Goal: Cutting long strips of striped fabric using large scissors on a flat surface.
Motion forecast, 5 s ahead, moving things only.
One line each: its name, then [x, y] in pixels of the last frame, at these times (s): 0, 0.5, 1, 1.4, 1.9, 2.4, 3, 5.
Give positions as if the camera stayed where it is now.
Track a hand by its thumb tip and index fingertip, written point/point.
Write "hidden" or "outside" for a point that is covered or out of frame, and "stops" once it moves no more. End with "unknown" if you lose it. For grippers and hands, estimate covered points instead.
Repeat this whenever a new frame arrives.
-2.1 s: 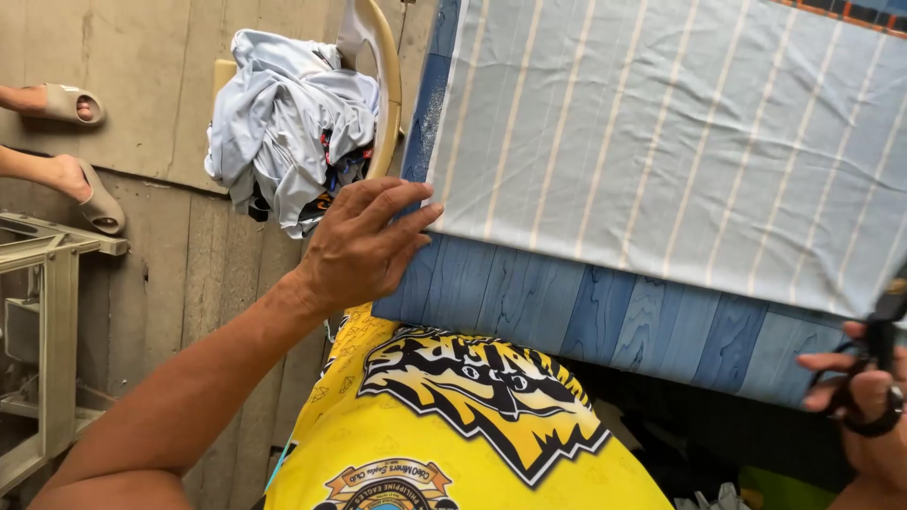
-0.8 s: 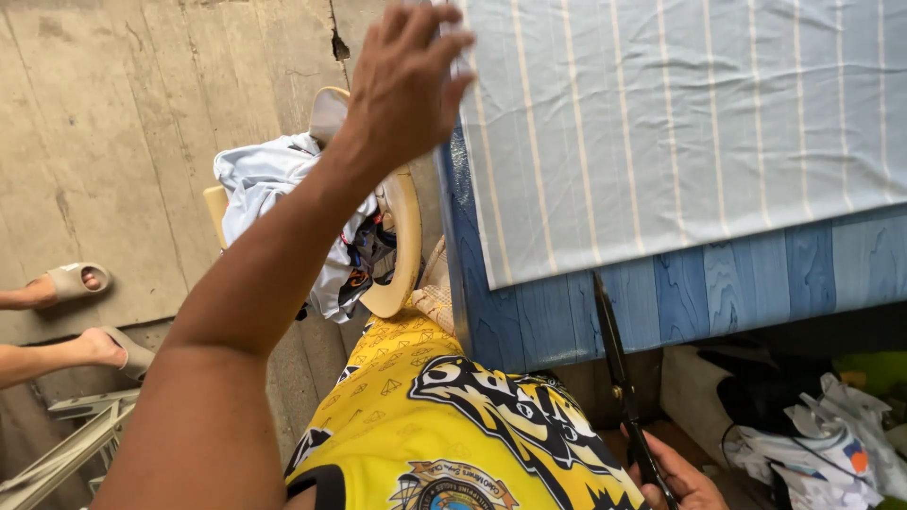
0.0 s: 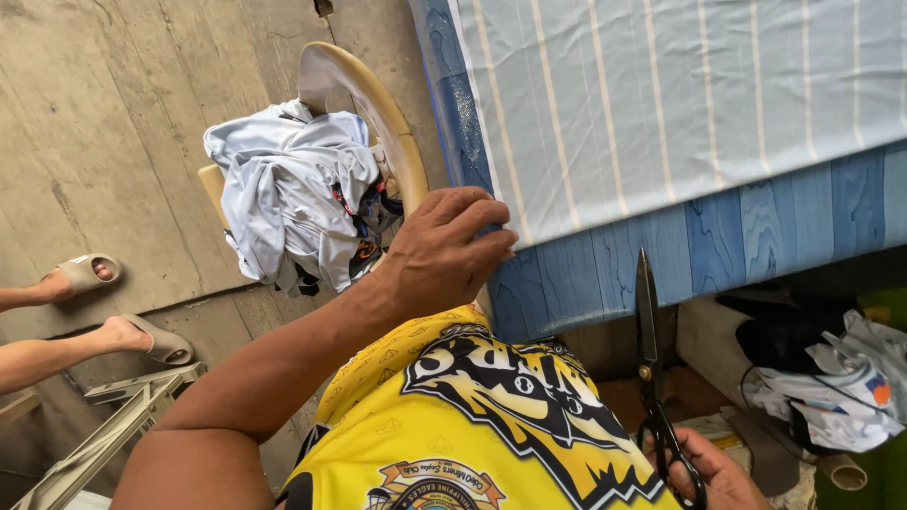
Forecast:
large black scissors: [649, 374] [655, 384] [650, 379] [629, 384] [625, 382] [604, 354] [587, 352] hidden
light blue striped fabric: [701, 71] [701, 71] [701, 71] [701, 71] [701, 71] [701, 71] [701, 71] outside
left hand: [510, 248]/[511, 240] [512, 242]/[506, 237] [520, 243]/[511, 228] [525, 241]/[526, 171] [549, 245]/[540, 158] [543, 249]/[537, 160] [537, 243]/[534, 154] outside
right hand: [672, 458]/[648, 438] [681, 467]/[650, 464] [678, 463]/[646, 463] [668, 461]/[636, 463] [695, 443]/[623, 455] [655, 418]/[613, 437] [608, 437]/[599, 432] unknown

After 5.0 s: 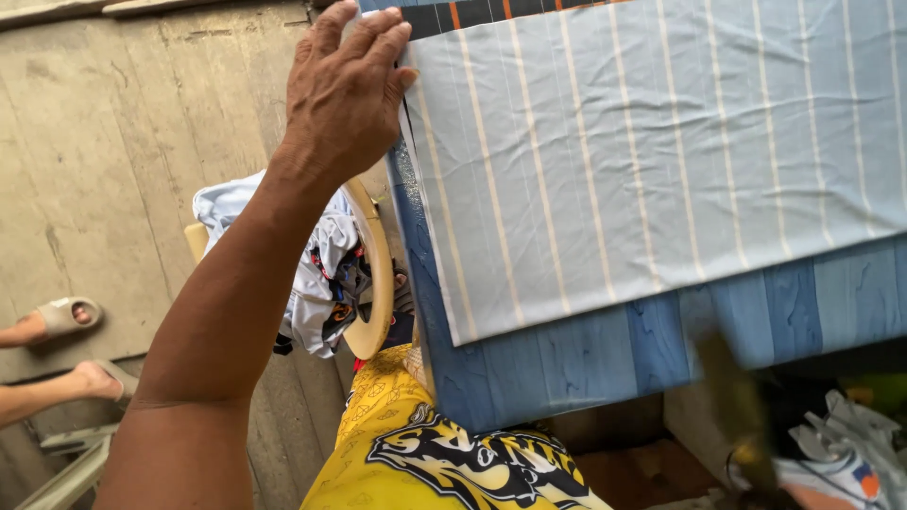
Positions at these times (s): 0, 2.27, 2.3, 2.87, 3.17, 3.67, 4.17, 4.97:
large black scissors: hidden [837, 317] [835, 317] [830, 300] [824, 296] [836, 269] [854, 261] [854, 246]
light blue striped fabric: [680, 149] [720, 130] [721, 134] [708, 148] [698, 126] stops
left hand: [412, 67]/[407, 18] [422, 41]/[406, 39] [420, 41]/[405, 40] [400, 47]/[385, 46] [463, 88]/[461, 32] [476, 199]/[453, 157] [492, 305]/[467, 258] [504, 334]/[496, 309]

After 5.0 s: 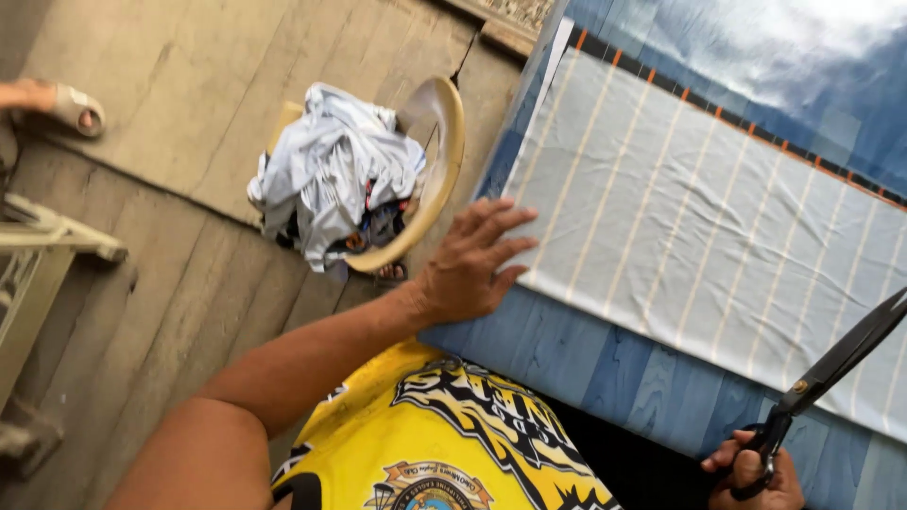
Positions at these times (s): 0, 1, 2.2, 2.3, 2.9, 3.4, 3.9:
large black scissors: [802, 391] [609, 395] [502, 430] [500, 418] [478, 399] stops
left hand: [525, 270]/[536, 243] [375, 280]/[389, 273] [503, 247]/[520, 214] [509, 251]/[524, 214] [503, 254]/[503, 246] stops
right hand: [752, 441]/[739, 437] [569, 490]/[565, 454] outside/[492, 492] [495, 507]/[466, 498] [456, 468]/[439, 467] [456, 467]/[436, 464] [445, 460]/[431, 457]

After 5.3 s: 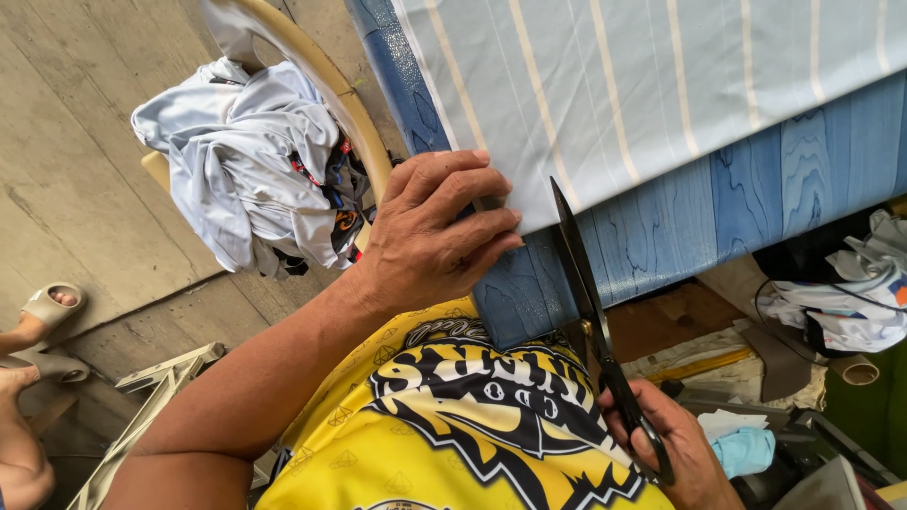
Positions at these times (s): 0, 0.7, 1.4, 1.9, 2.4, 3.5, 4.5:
large black scissors: [595, 326] [592, 322] [592, 323] [592, 317] [586, 301] [582, 280] [574, 254]
right hand: [631, 419]/[600, 411] [621, 418]/[598, 400] [620, 414]/[599, 406] [621, 408]/[600, 402] [614, 392]/[592, 388] [602, 372]/[592, 380] [599, 345]/[580, 353]

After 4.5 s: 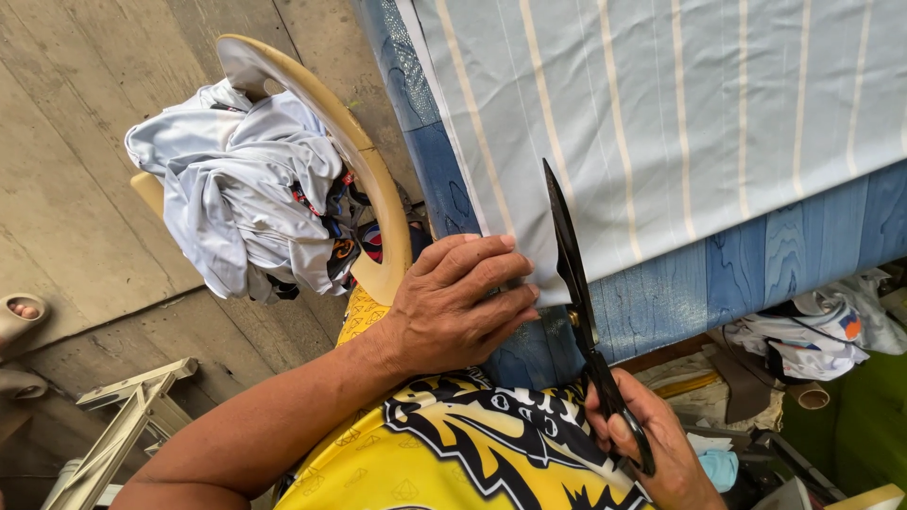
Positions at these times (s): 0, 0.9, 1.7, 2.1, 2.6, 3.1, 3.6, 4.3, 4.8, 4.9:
large black scissors: [582, 317] [580, 297] [574, 267] [573, 263] [571, 233] [574, 222] [567, 196] [561, 161] stops
left hand: [539, 306]/[533, 294] [537, 300]/[531, 288] [535, 302]/[531, 286] [533, 303]/[528, 285] [533, 303]/[529, 282] [532, 304]/[528, 283] [531, 301]/[528, 281] [532, 304]/[531, 283] [519, 102]/outside [499, 102]/outside
right hand: [608, 410]/[586, 411] [604, 385]/[584, 394] [596, 356]/[580, 373] [597, 353]/[584, 373] [599, 330]/[574, 338] [604, 323]/[584, 330] [597, 300]/[575, 310] [599, 268]/[571, 281] stops

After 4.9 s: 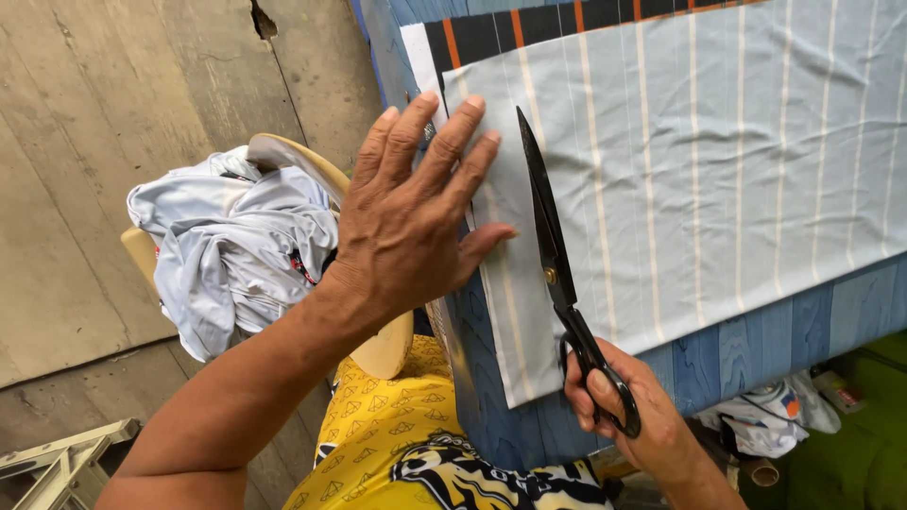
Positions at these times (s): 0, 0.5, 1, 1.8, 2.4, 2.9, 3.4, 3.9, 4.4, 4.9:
large black scissors: [558, 276] [555, 268] [556, 270] [554, 260] [547, 241] [546, 214] [545, 208] [542, 188] [541, 169] [680, 244]
right hand: [594, 372]/[564, 377] [592, 368]/[563, 374] [594, 369]/[564, 374] [588, 358]/[565, 370] [579, 339]/[561, 359] [581, 314]/[556, 327] [575, 308]/[568, 333] [574, 288]/[559, 309] [579, 266]/[574, 298] [661, 415]/[639, 391]

